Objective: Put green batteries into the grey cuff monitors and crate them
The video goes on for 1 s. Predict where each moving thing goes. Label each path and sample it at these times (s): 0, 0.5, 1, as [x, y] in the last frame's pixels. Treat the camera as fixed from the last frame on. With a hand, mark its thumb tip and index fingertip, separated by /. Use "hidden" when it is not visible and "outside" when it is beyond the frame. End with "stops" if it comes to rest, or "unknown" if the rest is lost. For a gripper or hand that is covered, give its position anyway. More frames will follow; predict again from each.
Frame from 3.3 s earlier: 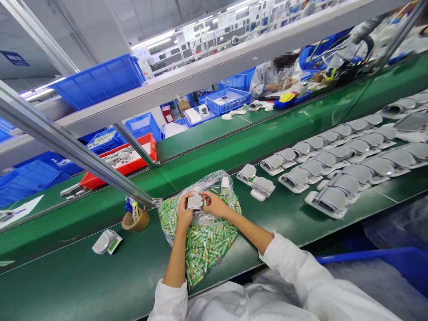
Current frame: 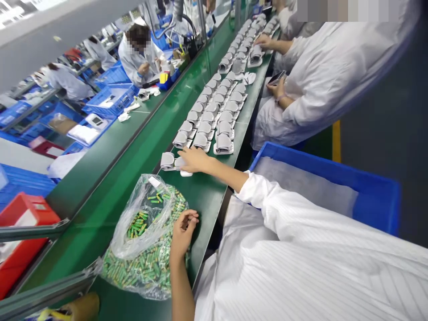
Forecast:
grey cuff monitor: [184, 164] [199, 180] [199, 210]
left hand: [195, 215]/[194, 212] [188, 215]/[187, 207] [198, 221]/[183, 203]
right hand: [180, 167]/[177, 154] [198, 174]/[196, 171] [203, 193]/[196, 206]

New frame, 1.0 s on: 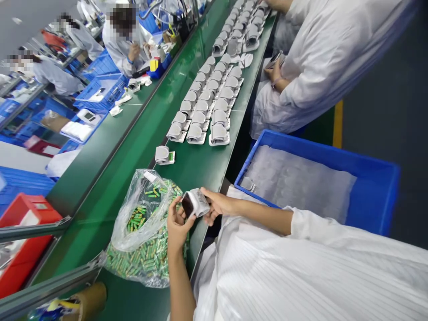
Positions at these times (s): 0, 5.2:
grey cuff monitor: [176, 132] [161, 135]
left hand: [194, 214]/[179, 198] [166, 137]/[155, 135]

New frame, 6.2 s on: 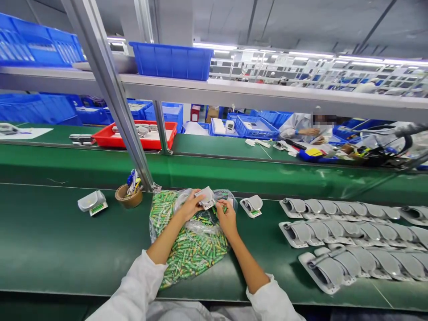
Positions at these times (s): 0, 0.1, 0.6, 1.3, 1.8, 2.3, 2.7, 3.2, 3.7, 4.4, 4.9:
left hand: [205, 197]/[201, 192] [206, 196]/[202, 192] [206, 197]/[203, 194] [207, 197]/[202, 195] [203, 194]/[198, 190] [202, 194]/[199, 190] [205, 196]/[200, 192] [208, 207]/[204, 193] stops
right hand: [217, 204]/[216, 202] [215, 205]/[217, 205] [216, 204]/[217, 203] [210, 208]/[210, 212] [220, 207]/[218, 198] [218, 204]/[217, 202] [215, 207]/[212, 208] [209, 208]/[206, 208] [215, 206]/[212, 205] [211, 207]/[214, 201] [217, 208]/[220, 202]

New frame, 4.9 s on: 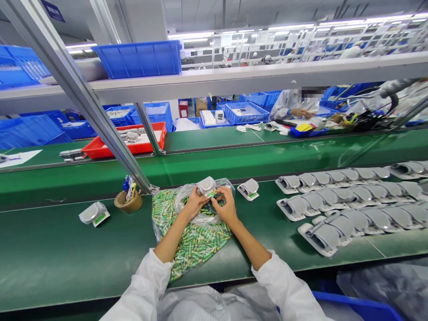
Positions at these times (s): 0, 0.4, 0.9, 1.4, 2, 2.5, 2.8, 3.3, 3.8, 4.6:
right hand: [214, 198]/[216, 192] [222, 197]/[225, 191] [219, 196]/[218, 196] [211, 203]/[210, 199] [210, 203]/[210, 196] [211, 203]/[211, 201] [212, 203]/[212, 201] [212, 203]/[211, 197] [213, 203]/[213, 199] [214, 200]/[213, 202]

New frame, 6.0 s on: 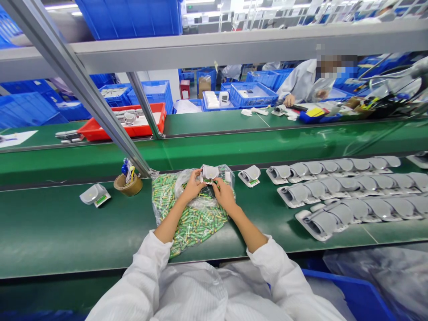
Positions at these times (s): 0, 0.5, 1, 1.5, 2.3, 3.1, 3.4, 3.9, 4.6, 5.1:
grey cuff monitor: [209, 174] [212, 173] [213, 173] [212, 173] [210, 174] [200, 168] [200, 168] [202, 169] [202, 175] [204, 174]
left hand: [208, 182]/[202, 171] [209, 183]/[205, 172] [210, 183]/[207, 175] [207, 181]/[206, 175] [205, 181]/[202, 173] [198, 174]/[190, 167] [199, 175]/[193, 169] [200, 175]/[193, 170] [207, 182]/[200, 173] [206, 182]/[198, 174]

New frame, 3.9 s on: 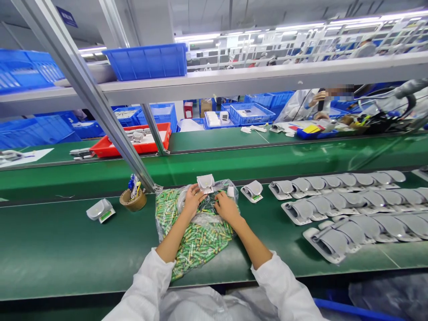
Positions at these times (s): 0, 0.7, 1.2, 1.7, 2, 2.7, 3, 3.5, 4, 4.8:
left hand: [204, 191]/[197, 185] [210, 197]/[204, 188] [210, 197]/[202, 189] [210, 198]/[203, 188] [209, 198]/[203, 188] [210, 198]/[203, 188] [211, 199]/[203, 189] [211, 197]/[203, 187] [210, 198]/[202, 188] [211, 197]/[205, 189]
right hand: [216, 202]/[215, 200] [218, 193]/[220, 194] [215, 195]/[218, 194] [214, 195]/[219, 196] [216, 194]/[218, 194] [214, 197]/[213, 197] [212, 200]/[211, 202] [220, 193]/[218, 190] [218, 194]/[218, 191] [215, 198]/[211, 197]

